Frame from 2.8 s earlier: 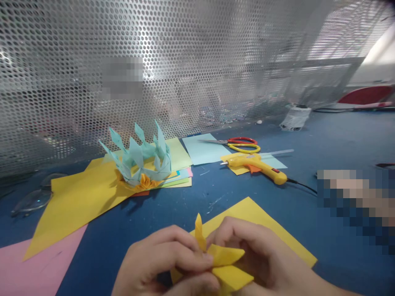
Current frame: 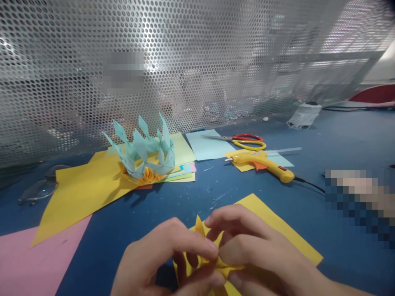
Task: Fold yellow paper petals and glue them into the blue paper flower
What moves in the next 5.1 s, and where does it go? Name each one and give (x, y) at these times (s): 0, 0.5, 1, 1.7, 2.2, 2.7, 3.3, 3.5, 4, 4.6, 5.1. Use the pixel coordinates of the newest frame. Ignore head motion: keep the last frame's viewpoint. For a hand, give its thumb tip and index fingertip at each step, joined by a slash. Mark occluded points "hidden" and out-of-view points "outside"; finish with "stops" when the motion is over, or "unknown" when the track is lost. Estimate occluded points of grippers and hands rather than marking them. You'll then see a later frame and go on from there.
folded yellow paper petal: (215, 259) (215, 257) (217, 259) (211, 255) (216, 243) (218, 247) (220, 250) (221, 248) (220, 238) (220, 242) (222, 229)
right hand: (225, 266)/(213, 278) (222, 257)/(219, 265) (223, 259)/(230, 274) (213, 277)/(218, 237) (211, 252)/(207, 209) (217, 256)/(204, 213) (218, 235)/(222, 234) (214, 225)/(228, 220) (248, 237)/(232, 231) (247, 238)/(234, 248) (249, 227)/(239, 235)

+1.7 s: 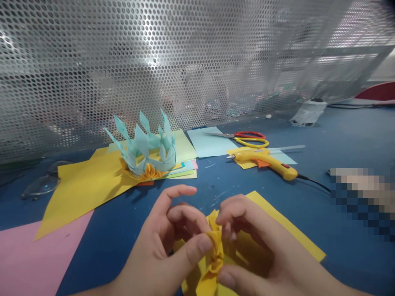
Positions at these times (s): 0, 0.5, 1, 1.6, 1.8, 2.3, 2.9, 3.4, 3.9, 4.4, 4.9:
folded yellow paper petal: (214, 251) (218, 239) (220, 243) (223, 246) (224, 244) (223, 234) (222, 238) (224, 226) (217, 243) (209, 232) (212, 233)
left hand: (210, 233)/(195, 196) (197, 238)/(206, 205) (198, 243)/(213, 221) (210, 239)/(203, 209) (207, 239)/(209, 218) (206, 248)/(208, 222) (205, 239)/(200, 254) (193, 243)/(175, 270) (203, 246)/(228, 239) (210, 238)/(222, 237) (218, 244)/(214, 207)
right hand: (215, 273)/(220, 233) (213, 248)/(209, 206) (219, 252)/(206, 209) (221, 231)/(224, 230) (217, 221)/(230, 216) (250, 234)/(235, 227) (250, 234)/(237, 244) (252, 223)/(243, 231) (242, 232)/(230, 241) (220, 236)/(222, 244) (223, 263)/(228, 241)

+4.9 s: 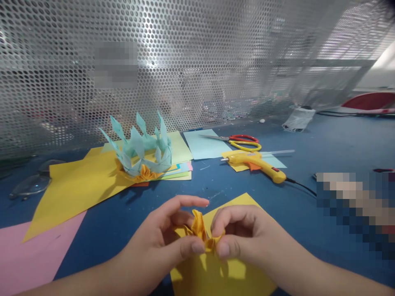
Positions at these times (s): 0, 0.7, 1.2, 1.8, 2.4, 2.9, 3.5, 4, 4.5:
folded yellow paper petal: (203, 233) (202, 224) (204, 222) (208, 218) (216, 228) (205, 236) (207, 235) (209, 238) (206, 240)
left hand: (208, 243)/(206, 208) (189, 225)/(184, 225) (203, 241)/(198, 239) (198, 235)/(200, 244) (207, 253)/(205, 244) (201, 246)/(204, 216) (206, 269)/(209, 235) (210, 246)/(210, 246) (210, 248)/(202, 254)
right hand: (211, 261)/(218, 240) (202, 243)/(209, 239) (202, 246)/(206, 240) (203, 237)/(221, 229) (212, 235)/(215, 220) (216, 236)/(214, 241) (211, 244)/(219, 238) (209, 247)/(215, 241) (209, 244)/(211, 246)

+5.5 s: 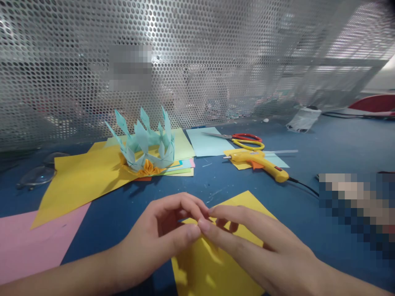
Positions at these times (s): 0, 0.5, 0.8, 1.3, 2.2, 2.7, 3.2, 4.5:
left hand: (207, 229)/(206, 232) (202, 231)/(211, 239) (196, 226)/(211, 240) (198, 229)/(209, 238) (207, 234)/(204, 244) (204, 235)/(206, 245) (200, 232)/(204, 248) (200, 237)/(206, 248)
right hand: (208, 235)/(203, 226) (231, 233)/(214, 237) (219, 234)/(215, 240) (221, 222)/(212, 232) (227, 236)/(213, 236) (223, 235)/(214, 244) (215, 236)/(216, 239) (219, 233)/(214, 252)

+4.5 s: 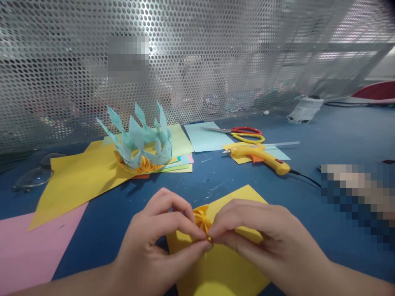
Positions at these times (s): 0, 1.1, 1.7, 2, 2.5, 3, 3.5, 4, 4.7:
folded yellow paper petal: (202, 222) (206, 226) (209, 240) (207, 241) (203, 245) (203, 248) (205, 249) (204, 255) (207, 266)
left hand: (199, 234)/(205, 246) (192, 236)/(201, 254) (209, 252)/(207, 262) (210, 256)/(209, 246) (214, 259)/(211, 256) (212, 276)/(207, 264) (217, 277)/(212, 258) (210, 273)/(218, 282) (213, 248)/(211, 254)
right hand: (218, 230)/(212, 250) (223, 225)/(222, 245) (221, 233)/(225, 244) (224, 238)/(219, 249) (237, 235)/(218, 249) (234, 243)/(230, 264) (239, 237)/(227, 262) (245, 261)/(236, 295) (238, 264)/(231, 294)

